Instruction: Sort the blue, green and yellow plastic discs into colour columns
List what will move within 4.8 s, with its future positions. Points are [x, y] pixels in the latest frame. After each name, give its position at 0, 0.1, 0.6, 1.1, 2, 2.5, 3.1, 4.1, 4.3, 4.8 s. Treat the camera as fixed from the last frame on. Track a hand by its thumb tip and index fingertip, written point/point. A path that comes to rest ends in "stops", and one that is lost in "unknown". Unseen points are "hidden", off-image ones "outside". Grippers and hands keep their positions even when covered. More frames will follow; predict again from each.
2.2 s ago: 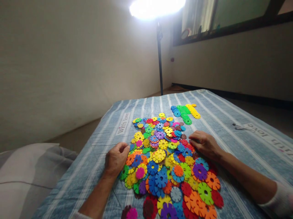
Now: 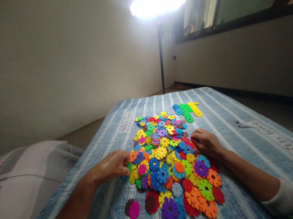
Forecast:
green plastic disc: [130, 168] [130, 168] [130, 168] [130, 168] [130, 168] [130, 168] [131, 174] [139, 175] [143, 169] [142, 167]
left hand: [125, 168]/[125, 167] [125, 170]/[126, 169] [125, 172]/[126, 172] [128, 171]/[128, 173] [134, 159]/[132, 163] [137, 157]/[136, 160] [126, 176]/[127, 176] [136, 175]/[131, 179] [140, 167]/[135, 172] [140, 165]/[135, 170]

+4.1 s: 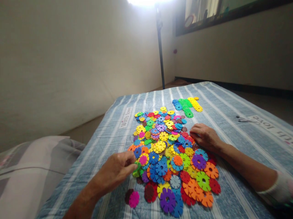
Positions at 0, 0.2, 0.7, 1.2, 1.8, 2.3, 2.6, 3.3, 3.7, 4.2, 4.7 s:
green plastic disc: [137, 168] [141, 162] [140, 160] [142, 162] [151, 160] [153, 159] [148, 162] [147, 167] [151, 167] [147, 169] [148, 170]
left hand: [135, 167]/[129, 172] [139, 161]/[134, 165] [138, 158]/[133, 164] [140, 160]/[136, 165] [149, 158]/[146, 164] [151, 158]/[147, 164] [145, 159]/[141, 166] [146, 165]/[140, 172] [149, 165]/[143, 173] [145, 166]/[140, 173] [144, 167]/[141, 174]

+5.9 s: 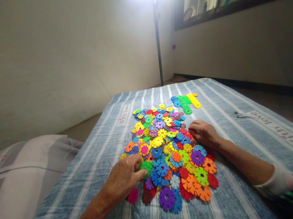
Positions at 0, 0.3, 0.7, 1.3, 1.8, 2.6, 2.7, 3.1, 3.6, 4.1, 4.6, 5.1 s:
green plastic disc: [146, 168] [146, 168] [146, 168] [146, 168] [142, 153] [139, 144] [138, 144] [141, 141] [167, 135] [169, 138] [172, 138] [174, 136]
green plastic disc: [148, 167] [149, 167] [149, 167] [149, 167] [143, 155] [145, 152] stops
left hand: [141, 172]/[139, 172] [142, 172]/[141, 171] [143, 174]/[144, 168] [143, 173]/[141, 172] [144, 156]/[146, 150] [141, 143]/[142, 142] [139, 143]/[140, 141] [146, 139]/[144, 137] [169, 133]/[168, 134] [170, 133]/[168, 136] [173, 134]/[171, 138] [171, 132]/[169, 135]
right hand: [190, 130]/[190, 134] [190, 130]/[190, 134] [190, 130]/[190, 134] [190, 130]/[190, 134] [190, 130]/[190, 134] [190, 130]/[190, 133] [190, 130]/[190, 133] [190, 130]/[189, 134] [189, 129]/[189, 133] [186, 129]/[186, 131] [178, 145]/[173, 140] [180, 138]/[179, 138]

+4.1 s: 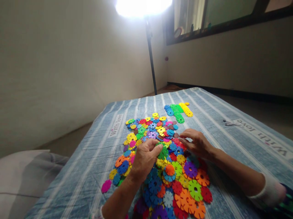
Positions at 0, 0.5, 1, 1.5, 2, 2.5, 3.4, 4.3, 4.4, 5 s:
green plastic disc: [162, 151] [165, 151] [167, 149] [167, 149] [170, 151] [170, 150] [184, 123] [181, 121] stops
left hand: [164, 146]/[162, 149] [166, 147]/[165, 151] [164, 145]/[163, 148] [165, 147]/[166, 146] [171, 152]/[172, 150] [170, 153]/[173, 151] [140, 134]/[139, 132] [121, 136]/[121, 136] [121, 136]/[121, 136] [122, 138]/[123, 138]
right hand: [180, 140]/[179, 142] [171, 158]/[167, 153] [173, 151]/[172, 150] [173, 151]/[172, 148] [171, 153]/[169, 151] [171, 154]/[170, 155] [185, 125]/[186, 128] [182, 122]/[181, 120] [182, 123]/[182, 121] [184, 128]/[183, 124]

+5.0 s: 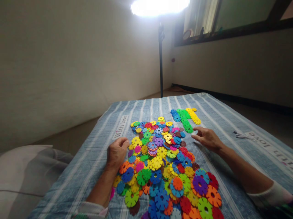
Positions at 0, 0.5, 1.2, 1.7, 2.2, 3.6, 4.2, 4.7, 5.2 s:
pile of multicoloured plastic discs: [165, 170] [165, 170] [166, 171] [164, 171] [163, 171] [156, 164] stops
left hand: [129, 141]/[129, 141] [130, 142]/[130, 143] [132, 142]/[133, 142] [132, 143]/[133, 143] [132, 143]/[133, 143] [138, 141]/[137, 137] [141, 148]/[140, 138] stops
right hand: [192, 135]/[191, 132] [194, 156]/[194, 156] [202, 186]/[189, 165] [191, 209]/[182, 174] outside/[171, 176] [137, 155]/[135, 140] [156, 153]/[155, 146] [154, 160]/[153, 151] [157, 154]/[156, 150]

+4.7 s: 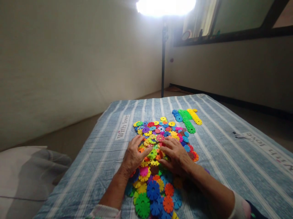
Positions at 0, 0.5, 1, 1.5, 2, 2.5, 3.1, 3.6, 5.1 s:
left hand: [150, 148]/[145, 138] [148, 148]/[146, 138] [145, 145]/[145, 139] stops
right hand: [160, 160]/[159, 151] [163, 153]/[162, 150] [158, 161]/[157, 154] [162, 155]/[165, 155] [161, 153]/[160, 151] [161, 151]/[160, 150] [162, 177]/[164, 162] [163, 176]/[163, 162] [161, 148]/[163, 152]

